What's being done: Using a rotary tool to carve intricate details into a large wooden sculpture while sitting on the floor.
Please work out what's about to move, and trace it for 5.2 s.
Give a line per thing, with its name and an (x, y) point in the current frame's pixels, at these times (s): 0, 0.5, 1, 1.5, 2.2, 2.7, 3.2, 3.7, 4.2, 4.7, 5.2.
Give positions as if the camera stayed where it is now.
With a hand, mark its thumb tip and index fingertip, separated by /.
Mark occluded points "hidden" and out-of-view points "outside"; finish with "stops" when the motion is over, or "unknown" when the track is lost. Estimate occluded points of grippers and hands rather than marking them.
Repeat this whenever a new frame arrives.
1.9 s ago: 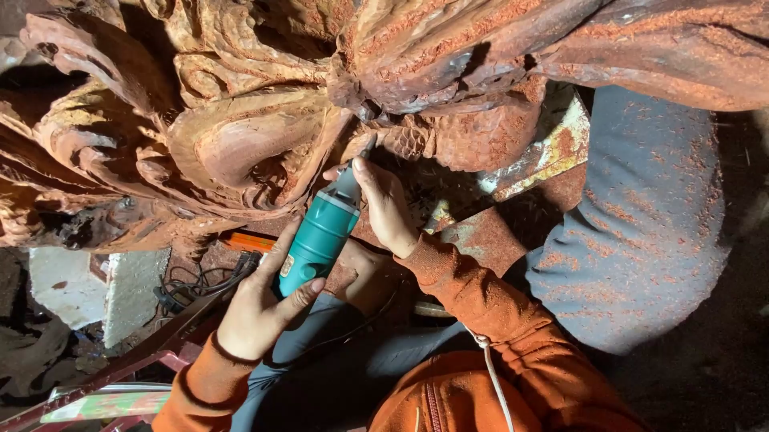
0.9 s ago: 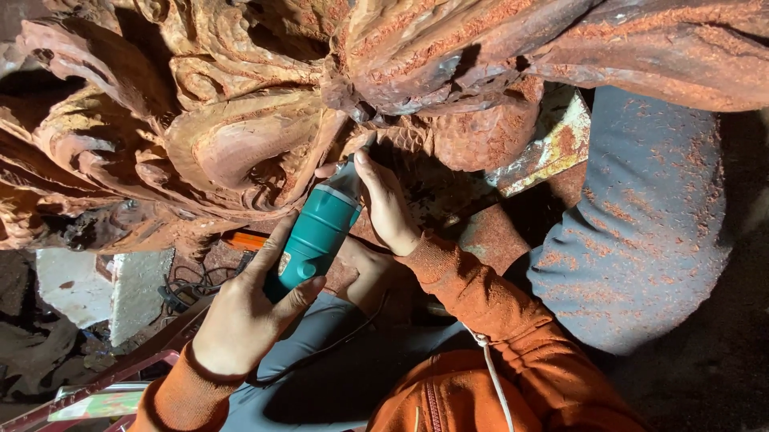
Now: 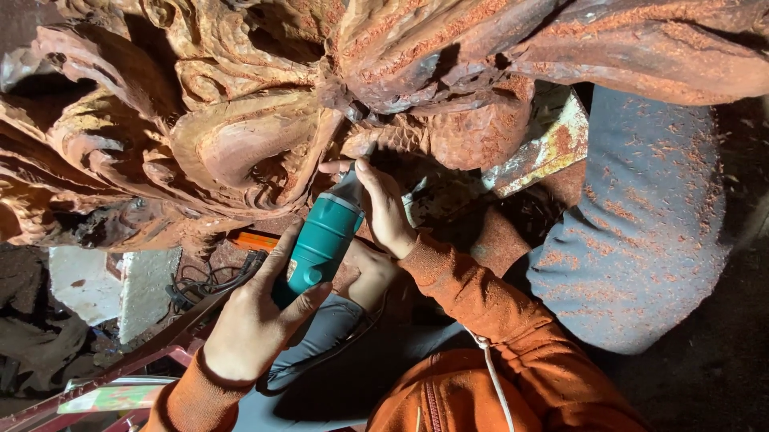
teal rotary carving tool: (326, 234) (327, 237) (324, 237) (321, 241) (315, 226) (312, 224) (315, 228) (319, 233) (322, 237) (325, 239) (315, 226)
left hand: (323, 297)/(290, 232) (321, 302)/(296, 233) (321, 297)/(295, 229) (317, 303)/(290, 234) (302, 292)/(284, 218) (297, 291)/(280, 219) (303, 296)/(284, 221) (312, 296)/(291, 230) (322, 296)/(296, 231) (330, 297)/(300, 234) (305, 292)/(281, 216)

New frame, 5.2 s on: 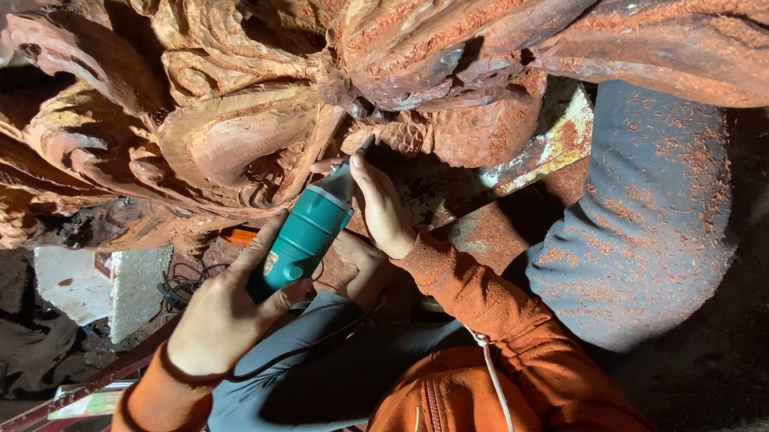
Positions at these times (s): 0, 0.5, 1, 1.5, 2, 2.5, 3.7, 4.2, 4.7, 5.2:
teal rotary carving tool: (310, 227) (305, 222) (312, 231) (318, 235) (322, 235) (324, 241) (359, 249) stops
left hand: (301, 296)/(274, 217) (291, 292)/(267, 217) (303, 301)/(272, 224) (313, 301)/(281, 229) (316, 302)/(286, 230) (318, 306)/(288, 235) (369, 291)/(340, 237) (367, 288)/(336, 234) (371, 289)/(340, 237) (366, 294)/(335, 238)
right hand: (361, 159)/(319, 169) (359, 155)/(315, 174) (359, 164)/(320, 174) (362, 165)/(326, 174) (365, 165)/(328, 174) (363, 172)/(326, 179) (370, 180)/(351, 175) (366, 180)/(347, 178) (367, 184)/(351, 181) (370, 185)/(349, 184)

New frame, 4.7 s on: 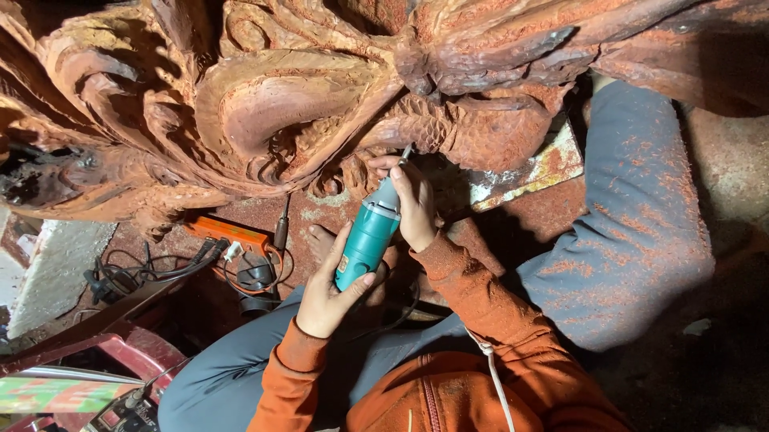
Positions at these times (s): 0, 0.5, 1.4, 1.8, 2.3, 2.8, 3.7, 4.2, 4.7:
left hand: (380, 272)/(353, 218) (379, 274)/(351, 216) (363, 283)/(338, 223) (367, 281)/(335, 220) (367, 284)/(334, 220) (374, 286)/(338, 228) (382, 286)/(350, 227) (380, 290)/(353, 232) (391, 270)/(361, 215)

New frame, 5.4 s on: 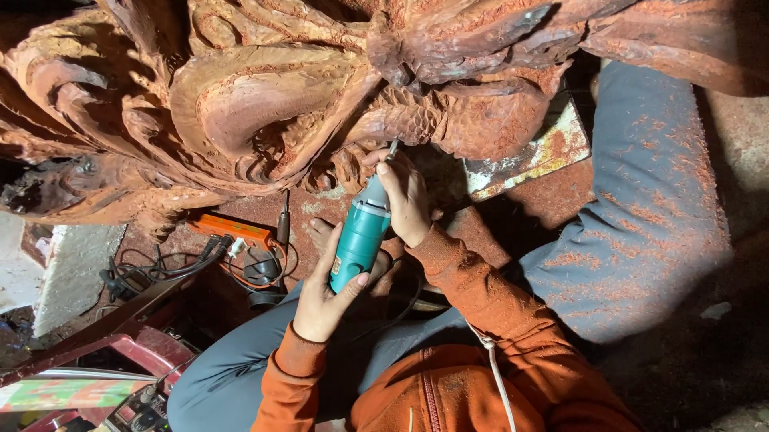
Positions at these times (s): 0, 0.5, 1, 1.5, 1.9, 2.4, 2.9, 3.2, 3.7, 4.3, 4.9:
teal rotary carving tool: (363, 233) (363, 226) (360, 228) (360, 219) (357, 215) (359, 217) (364, 236) (368, 232) (372, 230) (375, 229) (377, 227)
left hand: (373, 269)/(343, 216) (370, 265)/(346, 212) (368, 265)/(342, 215) (369, 256)/(345, 204) (360, 258)/(338, 204) (362, 260)/(340, 207) (380, 268)/(344, 218) (385, 265)/(347, 214) (390, 265)/(350, 216) stops
right hand: (382, 166)/(364, 165) (388, 162)/(374, 162) (376, 166)/(369, 162) (384, 159)/(374, 155) (386, 159)/(376, 152) (387, 159)/(376, 152) (374, 167)/(366, 163) (380, 163)/(370, 160) (383, 161)/(371, 160) stops

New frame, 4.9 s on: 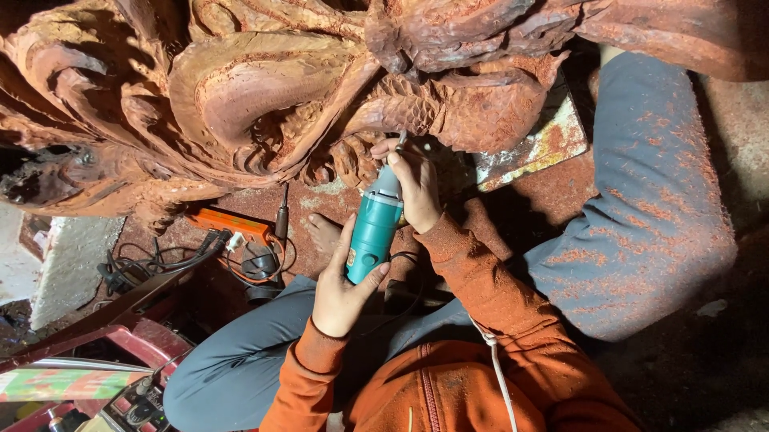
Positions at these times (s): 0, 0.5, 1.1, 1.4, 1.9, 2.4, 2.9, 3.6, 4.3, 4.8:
teal rotary carving tool: (376, 223) (366, 219) (365, 210) (361, 211) (360, 209) (353, 210) (365, 221) (369, 220) (355, 215) (337, 195)
left hand: (393, 262)/(354, 211) (379, 259)/(349, 207) (374, 249)/(347, 195) (369, 252)/(346, 200) (369, 250)/(345, 195) (362, 251)/(340, 194) (379, 257)/(346, 204) (386, 257)/(350, 205) (366, 258)/(340, 201) (328, 244)/(319, 184)

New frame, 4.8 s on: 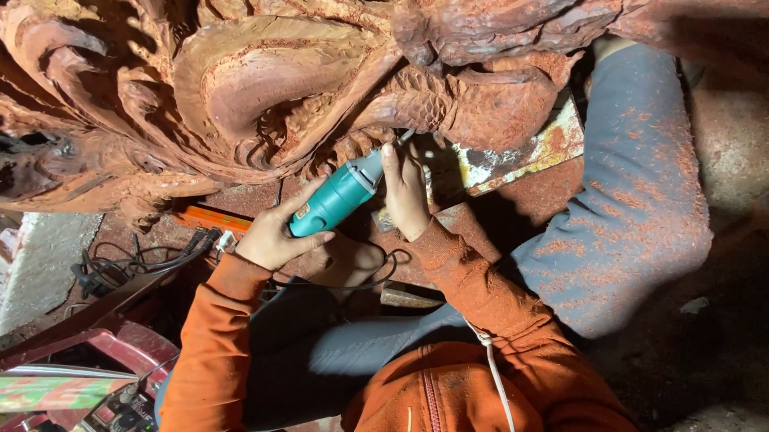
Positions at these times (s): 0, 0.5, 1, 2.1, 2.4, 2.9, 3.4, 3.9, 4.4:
teal rotary carving tool: (341, 192) (339, 192) (347, 200) (358, 214) (358, 213) (350, 211) (351, 212) (356, 217) (357, 217)
left hand: (331, 242)/(324, 180) (331, 239)/(322, 178) (345, 245)/(329, 190) (368, 255)/(339, 201) (367, 256)/(339, 201) (361, 250)/(333, 195) (364, 253)/(335, 197) (366, 262)/(336, 205) (367, 263)/(332, 201)
right hand: (386, 148)/(381, 139) (383, 148)/(386, 131) (379, 154)/(378, 142) (386, 153)/(374, 160) (389, 155)/(379, 162) (380, 151)/(368, 142) (384, 149)/(371, 142) (390, 149)/(372, 147) (389, 148)/(366, 145)

